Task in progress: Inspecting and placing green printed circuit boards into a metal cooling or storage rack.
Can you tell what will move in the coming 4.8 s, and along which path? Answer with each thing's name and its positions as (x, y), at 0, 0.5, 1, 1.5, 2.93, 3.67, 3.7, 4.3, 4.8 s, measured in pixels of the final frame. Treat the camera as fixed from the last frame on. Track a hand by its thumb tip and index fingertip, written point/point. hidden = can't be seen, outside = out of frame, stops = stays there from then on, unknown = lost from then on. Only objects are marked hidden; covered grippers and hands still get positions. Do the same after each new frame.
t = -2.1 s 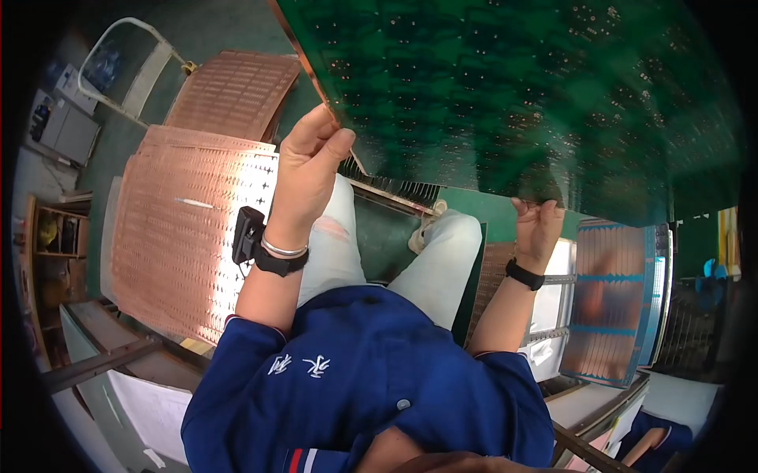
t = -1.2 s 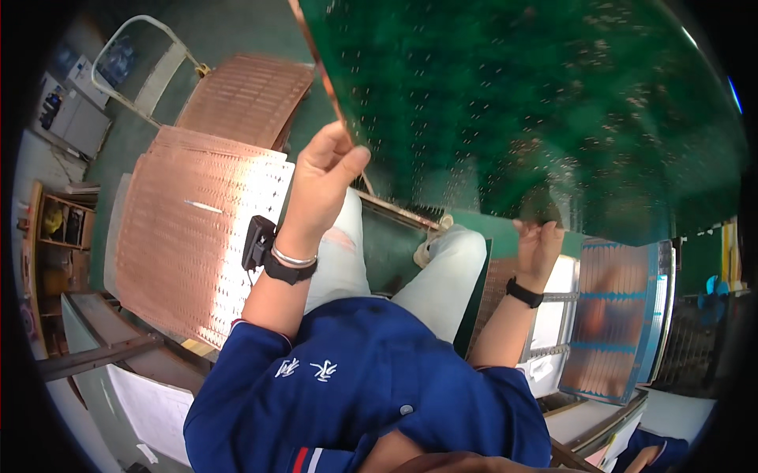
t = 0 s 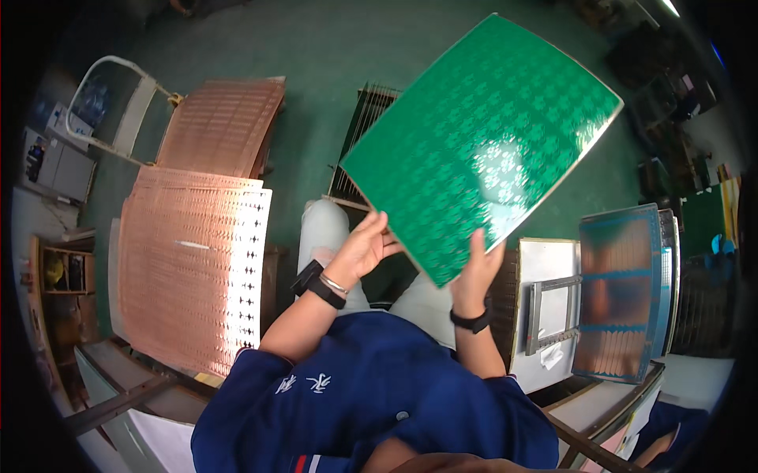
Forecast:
green printed circuit board: (476, 144) (439, 127) (415, 138) (408, 147) hidden hidden hidden hidden hidden
green printed circuit board: hidden hidden hidden hidden (508, 155) (523, 194) (525, 195) (501, 208) (495, 213)
left hand: (385, 215)/(395, 204) (335, 234)/(342, 227) (325, 237)/(332, 231) (325, 242)/(333, 234) (364, 182)/(370, 154) (350, 158)/(358, 144) (351, 160)/(359, 146) (328, 159)/(340, 154) (319, 161)/(327, 155)
right hand: (476, 231)/(493, 213) (434, 177)/(448, 165) (415, 164)/(424, 146) (389, 191)/(394, 184) (631, 291)/(632, 270) (615, 317)/(625, 302) (614, 317)/(624, 302) (599, 313)/(593, 294) (587, 307)/(591, 295)

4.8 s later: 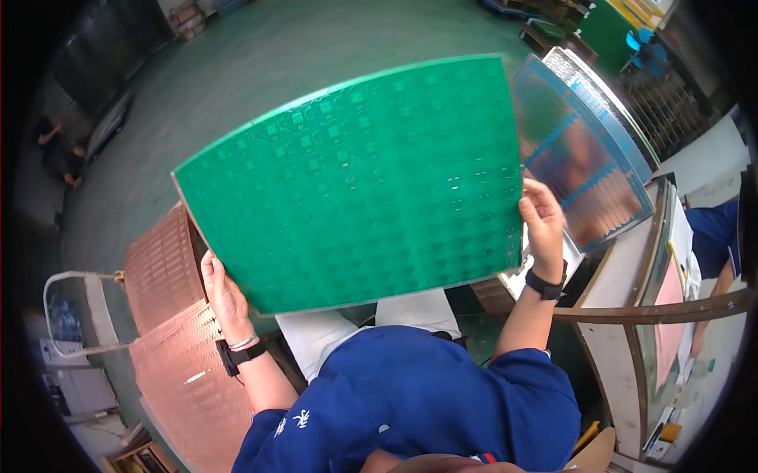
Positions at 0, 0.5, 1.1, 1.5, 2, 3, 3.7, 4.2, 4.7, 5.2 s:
green printed circuit board: (367, 189) (380, 216) (387, 222) (368, 180) (311, 147) (297, 178) hidden hidden hidden hidden
green printed circuit board: hidden hidden hidden hidden hidden hidden (297, 151) (298, 147) (348, 183) (357, 204)
left hand: (215, 258)/(217, 249) (236, 263)/(231, 250) (235, 268)/(232, 245) (284, 259)/(287, 250) (277, 274)/(280, 269) (280, 290)/(278, 283) (278, 273)/(281, 271) (271, 270)/(266, 248) (240, 279)/(250, 261) (213, 282)/(222, 268)
right hand: (521, 200)/(518, 185) (542, 175)/(535, 147) (537, 168)/(525, 146) (457, 204)/(425, 183) (334, 192)/(339, 176) (307, 231)/(306, 213) (356, 158)/(348, 155) (390, 213)/(371, 202) (526, 167)/(508, 145) (533, 169)/(502, 154)

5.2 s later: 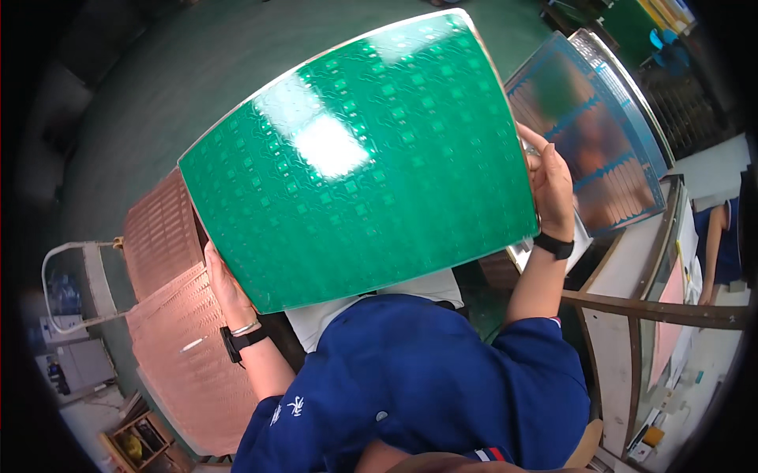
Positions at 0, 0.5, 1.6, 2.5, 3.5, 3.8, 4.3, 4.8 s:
green printed circuit board: (367, 166) (384, 203) (388, 179) (345, 109) (298, 139) (301, 140) hidden hidden
green printed circuit board: hidden hidden hidden hidden hidden hidden (285, 140) (291, 95)
left hand: (211, 248)/(221, 232) (227, 244)/(213, 226) (234, 254)/(228, 235) (294, 219)/(295, 209) (272, 250)/(272, 243) (272, 254)/(272, 246) (274, 251)/(274, 243) (280, 215)/(283, 199)
right hand: (555, 143)/(522, 125) (539, 133)/(524, 116) (536, 131)/(523, 109) (398, 190)/(401, 163) (306, 155)/(305, 138) (306, 190)/(306, 175) (304, 166)/(310, 164) (376, 159)/(362, 148)

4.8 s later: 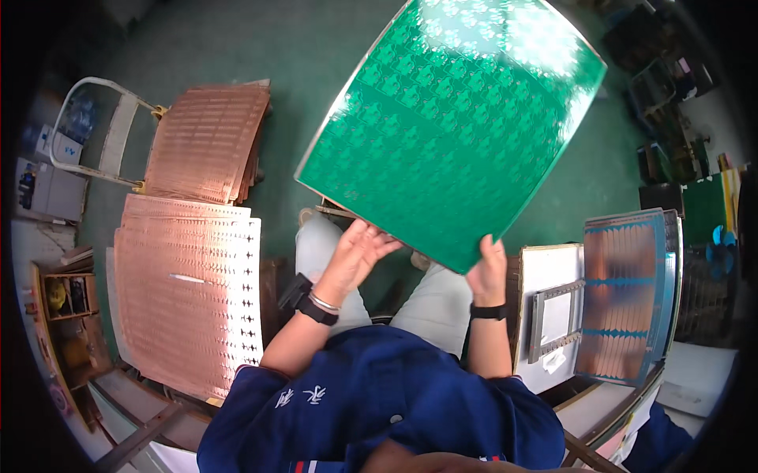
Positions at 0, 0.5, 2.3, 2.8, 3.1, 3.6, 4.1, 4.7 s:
green printed circuit board: (456, 124) (448, 189) (479, 266) (466, 227) (476, 184) (483, 188) (482, 177) (500, 175)
left hand: (374, 228)/(384, 213) (293, 235)/(307, 212) (300, 251)/(306, 238) (321, 224)/(329, 202) (295, 231)/(293, 191) (284, 286)/(246, 250) (295, 289)/(270, 252) (307, 289)/(290, 256)
right hand: (488, 237)/(479, 216) (586, 251)/(585, 230) (609, 290)/(604, 259) (591, 279)/(585, 257) (587, 265)/(586, 247) (599, 267)/(595, 252) (594, 265)/(590, 256) (588, 264)/(585, 252)

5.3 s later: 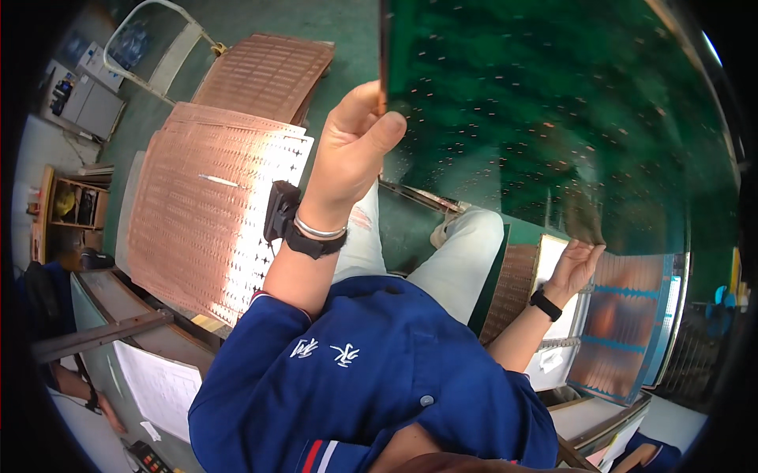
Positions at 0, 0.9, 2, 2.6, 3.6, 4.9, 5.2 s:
green printed circuit board: (557, 124) (634, 137) (537, 138) (527, 140) (451, 122) (444, 123) (444, 123)
right hand: (603, 250)/(602, 239) (648, 289)/(652, 286) (600, 267)/(614, 248) (534, 197)/(538, 187) (455, 136)/(465, 122) (411, 156)/(416, 155) (410, 159)/(416, 154)

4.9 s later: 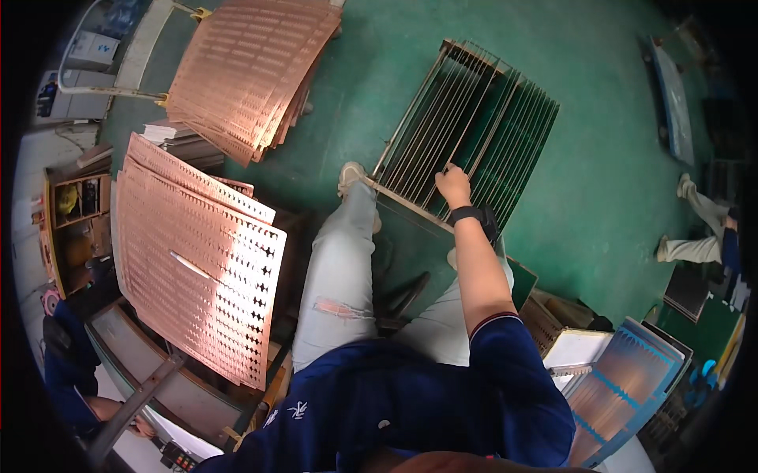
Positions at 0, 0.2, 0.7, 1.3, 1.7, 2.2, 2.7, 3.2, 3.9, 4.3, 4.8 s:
green printed circuit board: (469, 123) (469, 124) (469, 123) (477, 128) (593, 213) (612, 322) (557, 357) (534, 375) (502, 388) (509, 404) (519, 399)
left hand: (303, 374)/(304, 375) (302, 375)/(304, 375) (302, 376)/(303, 377) (294, 366)/(293, 366) (393, 325)/(403, 307) (396, 345)/(416, 305) (340, 285)/(358, 276) (325, 281)/(345, 270) (364, 334)/(363, 295) (333, 311)/(347, 288) (332, 304)/(339, 276)
right hand: (440, 174)/(447, 169) (438, 175)/(447, 164) (438, 175)/(451, 161) (447, 167)/(449, 170) (607, 307)/(598, 290) (584, 385)/(591, 369) (586, 431)/(604, 414) (572, 443)/(591, 422) (603, 403)/(611, 383) (595, 427)/(611, 411) (605, 426)/(616, 405)

